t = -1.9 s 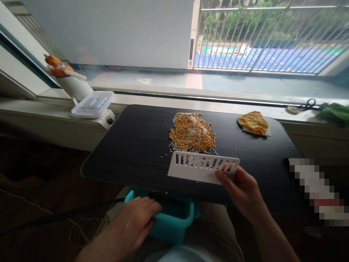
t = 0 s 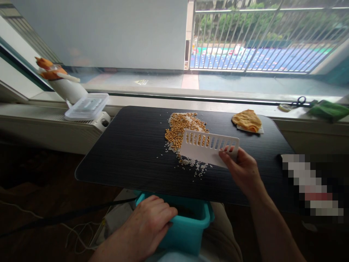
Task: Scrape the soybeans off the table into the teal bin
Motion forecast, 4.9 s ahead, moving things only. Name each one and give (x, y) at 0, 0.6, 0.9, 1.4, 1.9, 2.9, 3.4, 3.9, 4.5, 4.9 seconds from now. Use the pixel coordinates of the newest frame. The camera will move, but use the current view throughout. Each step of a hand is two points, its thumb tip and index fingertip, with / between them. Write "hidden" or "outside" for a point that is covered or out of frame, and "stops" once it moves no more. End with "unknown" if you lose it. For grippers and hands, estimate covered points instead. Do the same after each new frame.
white slotted plastic scraper: (209, 148) (215, 153) (210, 159) (199, 166) (216, 146) (212, 150) (217, 156) (216, 162) (213, 151) (212, 151)
teal plastic bin: (176, 221) (172, 218) (172, 218) stops
right hand: (220, 152)/(222, 154) (226, 157)/(227, 158) (224, 162)/(224, 163) (215, 170)/(213, 170) (226, 149)/(229, 150) (225, 152)/(226, 153) (229, 158)/(230, 158) (228, 164)/(229, 165) (225, 154)/(227, 155) (223, 154)/(225, 155)

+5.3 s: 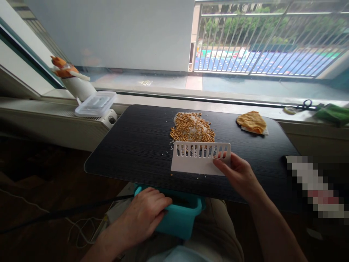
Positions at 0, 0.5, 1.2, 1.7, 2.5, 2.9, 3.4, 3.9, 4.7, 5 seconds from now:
white slotted plastic scraper: (201, 158) (215, 161) (211, 160) (220, 145) (209, 143) (216, 147) (212, 147) (210, 154) (207, 169) (186, 164)
teal plastic bin: (169, 210) (164, 210) (169, 211) (166, 209) (171, 210) (171, 210) (171, 210) (170, 209) (166, 209) (162, 210)
left hand: (162, 210)/(171, 210) (160, 207)/(168, 203) (166, 210)/(176, 209) (159, 212)/(169, 212) (163, 210)/(173, 211) (164, 210)/(173, 210) (162, 209)/(175, 208) (162, 209)/(172, 208) (158, 208)/(166, 209) (154, 210)/(162, 211)
right hand: (213, 160)/(214, 161) (233, 165)/(235, 166) (225, 162)/(224, 163) (232, 148)/(232, 151) (222, 142)/(223, 145) (229, 146)/(229, 149) (225, 148)/(226, 151) (224, 154)/(224, 156) (222, 167)/(221, 168) (201, 166)/(202, 168)

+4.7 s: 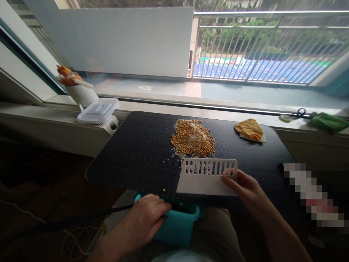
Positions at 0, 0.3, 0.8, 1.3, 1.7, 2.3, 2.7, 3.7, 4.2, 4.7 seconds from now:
white slotted plastic scraper: (208, 176) (188, 172) (210, 153) (205, 157) (201, 169) (251, 156) (229, 150) (212, 158) (235, 165) (236, 176)
teal plastic bin: (167, 218) (164, 218) (164, 217) (165, 215) (166, 217) (183, 220) (184, 220) (184, 221) (184, 220) (187, 221)
left hand: (160, 216)/(168, 217) (156, 218)/(164, 219) (157, 217)/(165, 218) (157, 215)/(166, 215) (160, 215)/(168, 214) (176, 220)/(185, 221) (177, 219)/(186, 221) (177, 220)/(186, 221) (179, 219)/(187, 220) (182, 219)/(188, 222)
right hand: (223, 175)/(222, 176) (203, 174)/(203, 175) (220, 155)/(222, 158) (216, 159)/(217, 160) (214, 172)/(213, 173) (260, 159)/(263, 162) (239, 155)/(241, 157) (224, 163)/(225, 165) (246, 171)/(247, 172) (250, 182)/(250, 181)

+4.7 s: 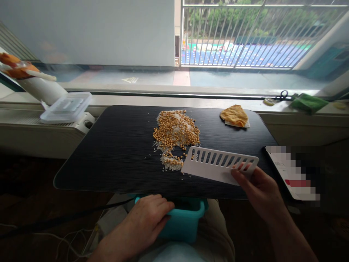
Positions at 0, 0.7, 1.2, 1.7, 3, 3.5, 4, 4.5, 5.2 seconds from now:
white slotted plastic scraper: (219, 165) (202, 168) (225, 163) (227, 163) (226, 168) (221, 175) (223, 163) (216, 164) (225, 161)
teal plastic bin: (171, 217) (163, 217) (167, 217) (173, 218) (172, 218) stops
left hand: (166, 216)/(172, 218) (156, 217)/(164, 217) (162, 218)/(169, 218) (165, 215)/(172, 218) (167, 216)/(174, 216) stops
right hand: (232, 170)/(233, 169) (213, 171)/(212, 172) (235, 169)/(238, 169) (240, 167)/(241, 168) (240, 172)/(240, 172) (237, 179)/(235, 178) (236, 166)/(237, 167) (231, 168)/(232, 169) (235, 167)/(238, 168)

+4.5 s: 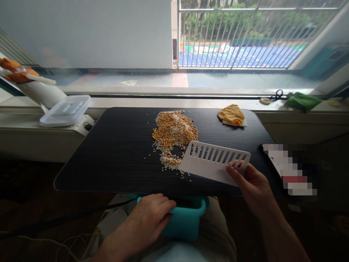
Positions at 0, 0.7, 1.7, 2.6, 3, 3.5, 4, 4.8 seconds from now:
white slotted plastic scraper: (214, 162) (223, 159) (218, 166) (212, 182) (208, 174) (213, 159) (216, 165) (224, 166)
teal plastic bin: (172, 216) (171, 215) (171, 215) (169, 217) (165, 216) (169, 215) stops
left hand: (168, 214)/(175, 214) (166, 215)/(173, 214) (166, 213)/(174, 212) (164, 215)/(171, 214) (159, 215)/(167, 214) (163, 214)/(171, 215) stops
right hand: (229, 165)/(230, 166) (233, 165)/(236, 166) (232, 169)/(232, 169) (227, 181)/(224, 179) (221, 175)/(221, 174) (225, 161)/(228, 163) (230, 168)/(231, 167) (237, 170)/(237, 168)

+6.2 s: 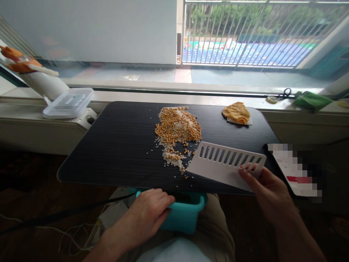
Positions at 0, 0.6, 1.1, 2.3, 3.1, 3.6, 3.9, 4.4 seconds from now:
white slotted plastic scraper: (226, 165) (221, 163) (219, 163) (220, 169) (213, 154) (218, 158) (212, 158) (213, 161)
right hand: (240, 169)/(240, 169) (237, 166)/(236, 166) (232, 166)/(231, 166) (236, 169)/(235, 170) (225, 158)/(227, 159) (229, 162)/(231, 163) (225, 162)/(225, 162) (226, 165)/(225, 164)

